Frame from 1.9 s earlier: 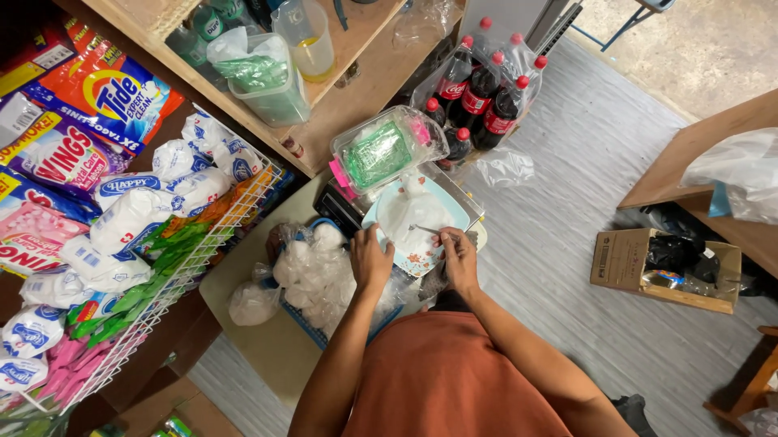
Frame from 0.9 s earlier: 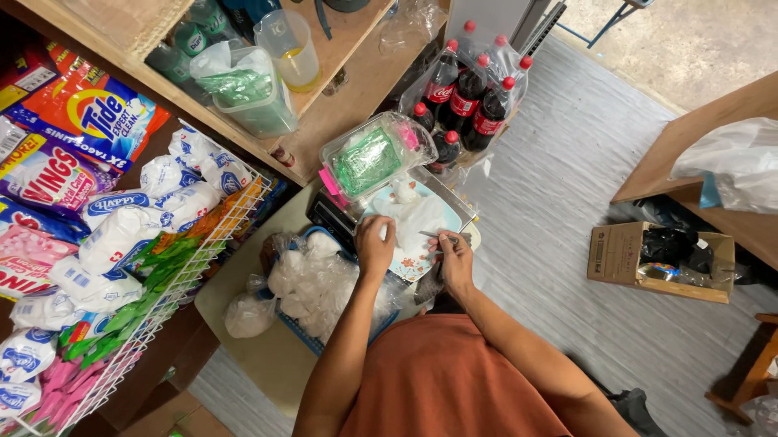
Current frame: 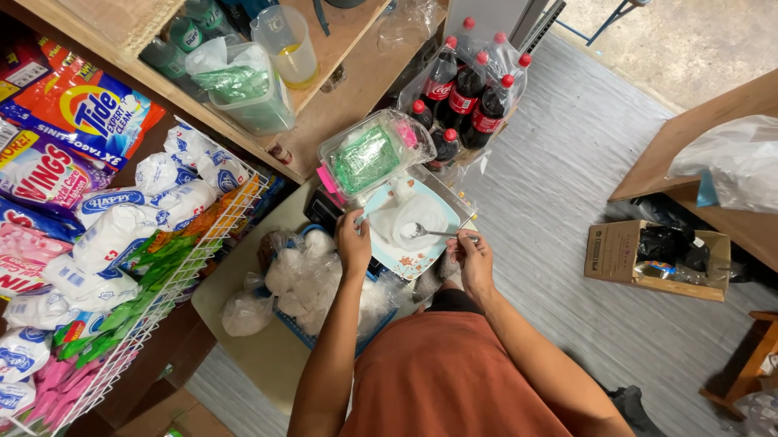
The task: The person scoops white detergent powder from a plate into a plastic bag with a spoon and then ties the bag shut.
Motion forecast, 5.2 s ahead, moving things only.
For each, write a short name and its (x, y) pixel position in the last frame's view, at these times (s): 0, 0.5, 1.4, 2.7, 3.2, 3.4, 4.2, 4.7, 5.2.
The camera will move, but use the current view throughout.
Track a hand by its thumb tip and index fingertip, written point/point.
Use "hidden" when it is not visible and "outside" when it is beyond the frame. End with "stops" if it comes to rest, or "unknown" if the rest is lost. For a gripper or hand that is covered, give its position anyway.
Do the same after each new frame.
metal spoon: (438, 233) (446, 232) (463, 215) (437, 211) (432, 225) (413, 237) (406, 250) stops
small clear bag of white powder: (402, 192) (402, 192) (404, 195) (403, 206) (387, 212) (390, 211) (397, 202) (404, 207) (401, 199)
thin white plastic bag: (399, 226) (416, 228) (410, 236) stops
left hand: (366, 220)/(361, 211) (394, 237)/(399, 221) (401, 190)/(395, 176) (406, 213)/(400, 208) (386, 204)/(381, 201) (388, 201)/(383, 198) (386, 203)/(380, 198) (419, 218)/(405, 189) (374, 182)/(391, 164)
right hand: (463, 235)/(459, 233) (469, 232)/(464, 231) (491, 216)/(486, 213) (465, 209)/(459, 209) (470, 224)/(464, 221) (440, 232)/(435, 230) (421, 195)/(421, 192) (417, 195)/(412, 194) (409, 206)/(398, 194)

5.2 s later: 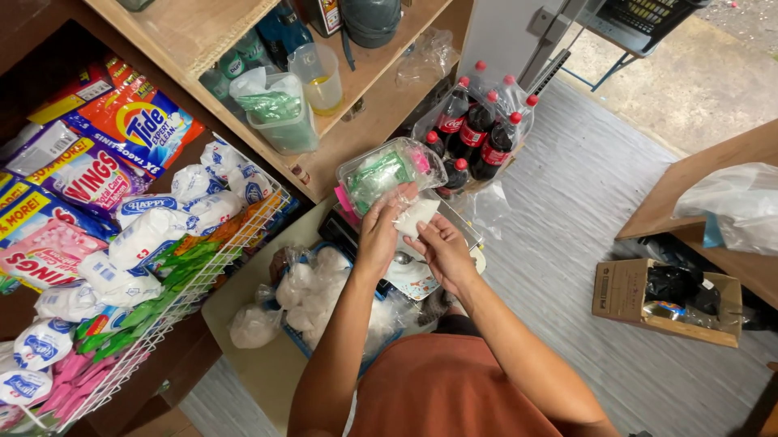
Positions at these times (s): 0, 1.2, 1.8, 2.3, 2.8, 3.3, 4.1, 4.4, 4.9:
metal spoon: (416, 260) hidden (414, 265) (417, 247) (420, 233) (407, 243) hidden hidden hidden
small clear bag of white powder: (416, 216) (320, 346) hidden hidden hidden hidden hidden hidden hidden
thin white plastic bag: (407, 267) (407, 267) (407, 267) (410, 263) (391, 262) (394, 262) (390, 261) (391, 250) (392, 244)
left hand: (392, 200)/(408, 185) (306, 348)/(303, 335) (402, 278)/(382, 265) (384, 272)/(378, 266) (358, 266)/(350, 266) (360, 264)/(355, 256) (354, 248)/(364, 239) (337, 248)/(341, 243) (328, 244)/(328, 243)
right hand: (423, 224)/(412, 213) (373, 271)/(366, 269) (439, 277)/(440, 264) (438, 261)/(442, 255) (448, 250)/(441, 235) (430, 253)/(428, 244) (411, 238)/(401, 240) (433, 225)/(426, 227) (452, 215)/(432, 220)

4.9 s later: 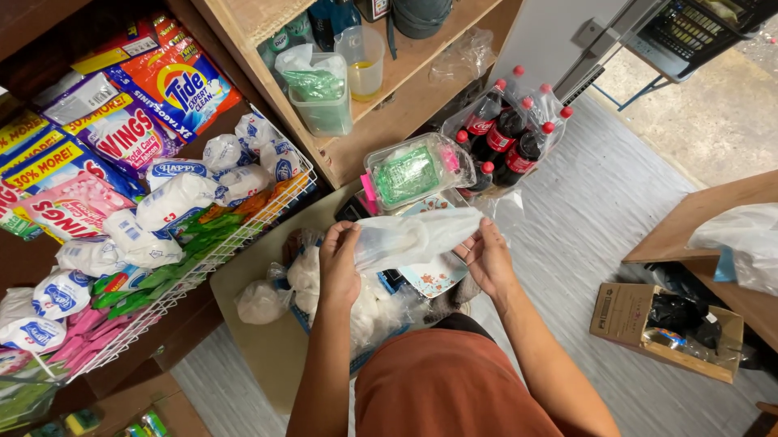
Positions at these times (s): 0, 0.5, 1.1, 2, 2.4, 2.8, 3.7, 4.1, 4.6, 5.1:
thin white plastic bag: (416, 238) (421, 231) (409, 223) (425, 235) (427, 252) (432, 259) (411, 260) (407, 233) (408, 236) (424, 267)
left hand: (358, 229)/(358, 228) (423, 256)/(393, 233) (402, 235)/(400, 227) (441, 258)/(439, 239) (407, 241)/(403, 225) (405, 253)/(407, 248) (397, 242)/(394, 224) (361, 242)/(354, 226) (390, 231)/(383, 223) (382, 273)/(392, 250)
right hand: (487, 216)/(465, 219) (455, 229)/(450, 221) (449, 234)/(445, 229) (449, 239)/(443, 237) (453, 238)/(448, 233) (469, 193)/(457, 185) (424, 252)/(423, 240) (456, 227)/(458, 224) (420, 236)/(431, 224) (473, 207)/(454, 213)

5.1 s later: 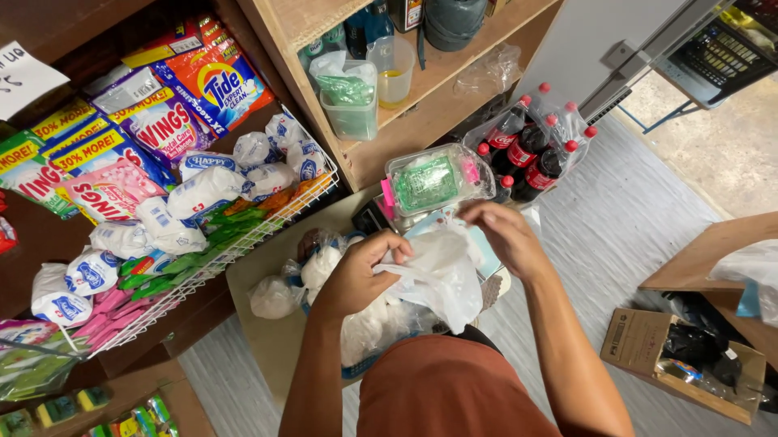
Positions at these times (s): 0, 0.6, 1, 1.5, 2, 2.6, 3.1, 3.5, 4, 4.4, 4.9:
thin white plastic bag: (438, 271) (397, 276) (390, 244) (402, 238) (414, 225) (426, 214) (433, 236) (435, 244) (424, 243) (424, 241) (420, 246)
left hand: (396, 274)/(408, 252) (345, 263)/(355, 244) (369, 234)/(362, 233) (353, 249)/(349, 236) (404, 246)/(367, 195) (401, 227)/(402, 211) (386, 238)/(394, 232) (384, 231)/(390, 206) (413, 252)/(390, 201) (403, 249)/(393, 219) (382, 254)/(381, 263)
right hand: (489, 215)/(471, 220) (436, 225)/(431, 224) (400, 278)/(412, 237) (453, 235)/(450, 221) (462, 221)/(449, 207) (438, 223)/(438, 210) (457, 221)/(452, 208) (463, 227)/(471, 237) (443, 247)/(440, 225) (453, 247)/(441, 201) (461, 230)/(462, 237)

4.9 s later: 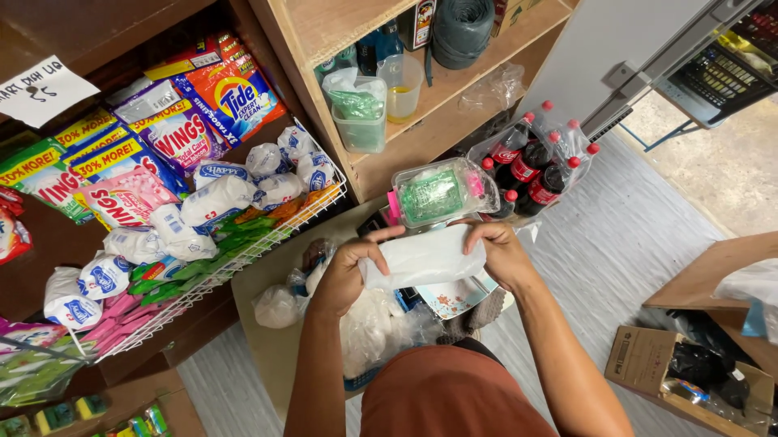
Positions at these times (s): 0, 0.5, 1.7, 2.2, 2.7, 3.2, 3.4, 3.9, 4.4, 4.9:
thin white plastic bag: (423, 257) (437, 229) (430, 233) (416, 235) (399, 223) (381, 74) (366, 89) (368, 70) hidden hidden
left hand: (386, 264)/(385, 273) (419, 269)/(425, 253) (436, 268)/(424, 225) (411, 247)/(406, 233) (394, 223)/(382, 213) (379, 220)/(370, 211) (378, 222)/(369, 212) (319, 274)/(315, 273) (295, 309)/(292, 310) (281, 309)/(269, 305)
right hand: (463, 242)/(464, 249) (501, 234)/(443, 218) (435, 271)/(426, 242) (422, 260)/(424, 225) (411, 232)/(406, 220) (401, 76)/(393, 62) (378, 88)/(375, 90) (381, 81)/(366, 65) (392, 250)/(387, 243) (431, 314)/(425, 307)

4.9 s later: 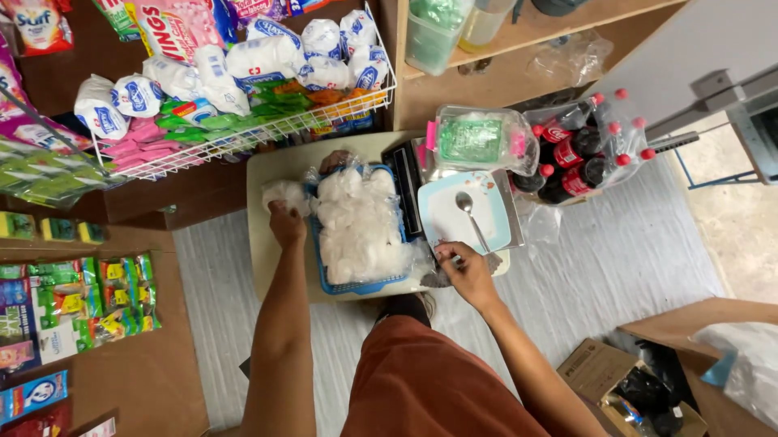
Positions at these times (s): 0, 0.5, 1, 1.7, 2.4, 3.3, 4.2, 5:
metal spoon: (473, 221) (473, 221) (473, 221) (479, 227) (506, 223) (506, 205) (506, 205) hidden
round knotted bag of white powder: (284, 199) (284, 198) (278, 207) (400, 222) (493, 223) (480, 206) (483, 216) (480, 220)
left hand: (293, 207)/(283, 200) (299, 203)/(288, 197) (271, 203)/(269, 203) (401, 203)/(397, 199) (490, 223)/(484, 220) (482, 191)/(484, 198) (484, 213)/(483, 204) (480, 209)/(481, 203)
right hand: (441, 257)/(438, 248) (391, 245)/(390, 238) (401, 229)/(401, 225) (481, 240)/(489, 233) (510, 235)/(512, 228) (482, 218)/(488, 208) stops

